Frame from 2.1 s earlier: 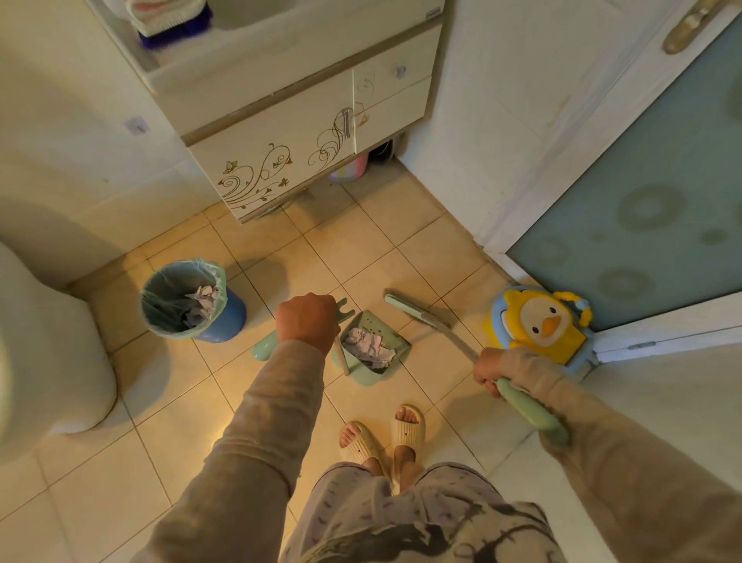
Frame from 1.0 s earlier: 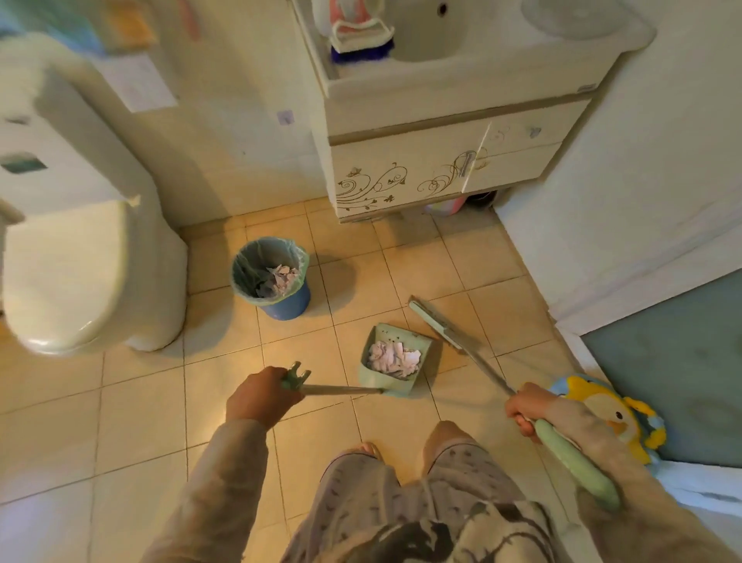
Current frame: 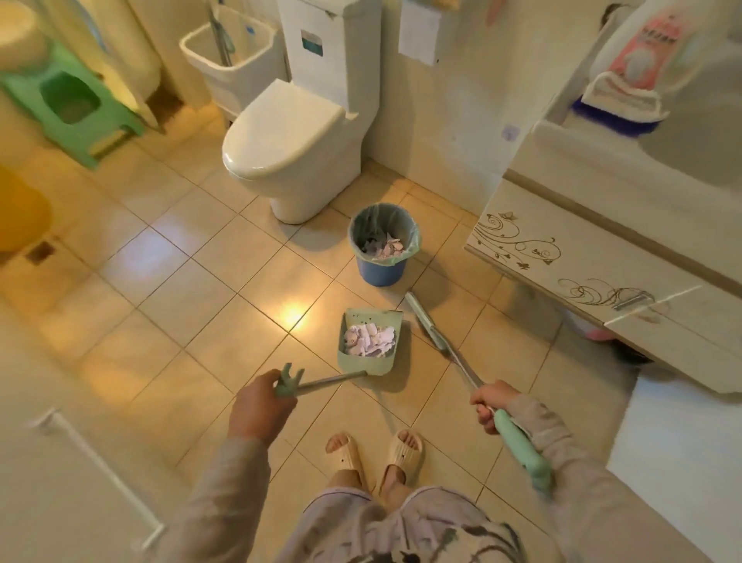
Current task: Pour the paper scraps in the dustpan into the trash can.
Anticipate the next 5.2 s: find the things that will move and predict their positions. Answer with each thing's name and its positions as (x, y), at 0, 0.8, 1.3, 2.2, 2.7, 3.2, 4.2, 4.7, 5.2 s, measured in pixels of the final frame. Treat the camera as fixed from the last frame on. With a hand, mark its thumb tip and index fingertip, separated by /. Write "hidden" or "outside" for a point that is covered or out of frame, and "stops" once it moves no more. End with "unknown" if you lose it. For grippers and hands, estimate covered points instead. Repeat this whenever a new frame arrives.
green long-handled dustpan: (368, 348) (275, 255) (326, 208) (355, 220) (350, 225) (357, 216) (354, 223) (349, 211) (355, 229)
green broom with metal shaft: (466, 371) (424, 350) (435, 362) (436, 366) (437, 370) (439, 373) (441, 371) (437, 370) (434, 372)
pile of white paper scraps: (370, 339) (276, 247) (332, 201) (366, 223) (363, 231) (365, 232) (353, 247) (385, 248) (385, 248)
left hand: (292, 398)/(283, 374) (220, 342)/(210, 326) (229, 374)/(241, 335) (245, 368)/(269, 331) (252, 294)/(250, 275) (248, 306)/(269, 279) (251, 296)/(277, 266) (236, 267)/(259, 237) (238, 297)/(274, 278)
right hand: (477, 407)/(477, 407) (428, 371)/(432, 377) (445, 383)/(450, 385) (450, 392)/(455, 392) (452, 395)/(458, 395) (454, 401)/(460, 403) (455, 396)/(460, 398) (455, 396)/(460, 398) (449, 399)/(454, 401)

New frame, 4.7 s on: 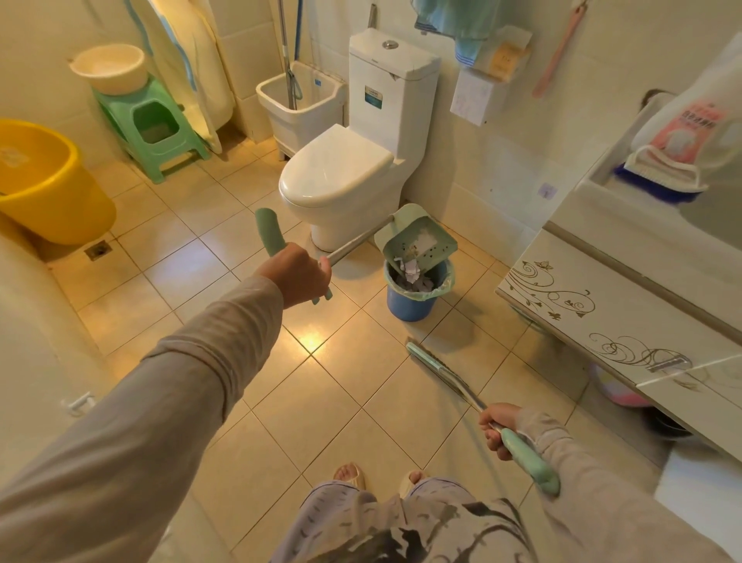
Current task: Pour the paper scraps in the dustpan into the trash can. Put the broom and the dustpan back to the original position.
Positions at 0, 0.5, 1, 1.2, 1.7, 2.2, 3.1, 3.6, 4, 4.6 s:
green long-handled dustpan: (410, 237) (412, 254) (395, 231) (376, 228) (295, 341) (278, 380) (219, 345) (122, 294) (105, 233) (63, 157)
green broom with metal shaft: (472, 399) (468, 400) (464, 399) (459, 396) (425, 384) (399, 368) (305, 286) (252, 271) (222, 231) (151, 139)
left hand: (305, 273)/(328, 250) (300, 301)/(334, 288) (289, 313)/(286, 304) (288, 323)/(281, 322) (247, 377)/(234, 378) (235, 397)/(228, 402) (171, 402)/(166, 418) (71, 323)/(56, 340) (54, 262)/(39, 277) (13, 179)/(2, 191)
right hand: (487, 428)/(494, 429) (481, 431)/(488, 431) (478, 431)/(484, 430) (471, 428)/(477, 427) (436, 413)/(433, 412) (406, 373)/(406, 370) (321, 291)/(320, 286) (269, 275)/(264, 265) (235, 237)/(229, 228) (166, 146)/(159, 135)

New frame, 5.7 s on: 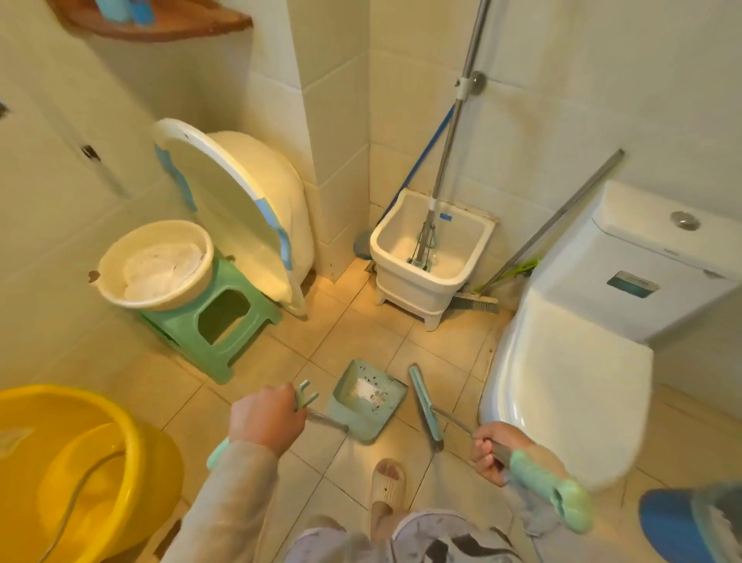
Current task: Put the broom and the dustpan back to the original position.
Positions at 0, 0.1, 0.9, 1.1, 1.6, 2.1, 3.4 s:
green long-handled dustpan: (364, 400) (367, 378) (419, 266) (432, 268) (488, 248) (509, 217) (534, 207)
green broom with metal shaft: (461, 426) (464, 402) (444, 272) (463, 260) (525, 242) (552, 205) (575, 179)
left hand: (307, 400)/(294, 408) (322, 370)/(311, 376) (435, 237)/(433, 235) (462, 233)/(462, 231) (522, 194)/(521, 205) (542, 177)/(551, 187) (567, 160)/(578, 164)
right hand: (477, 445)/(483, 447) (480, 426)/(483, 421) (476, 267)/(463, 261) (485, 253)/(485, 238) (541, 230)/(539, 227) (580, 194)/(576, 181) (610, 153)/(603, 149)

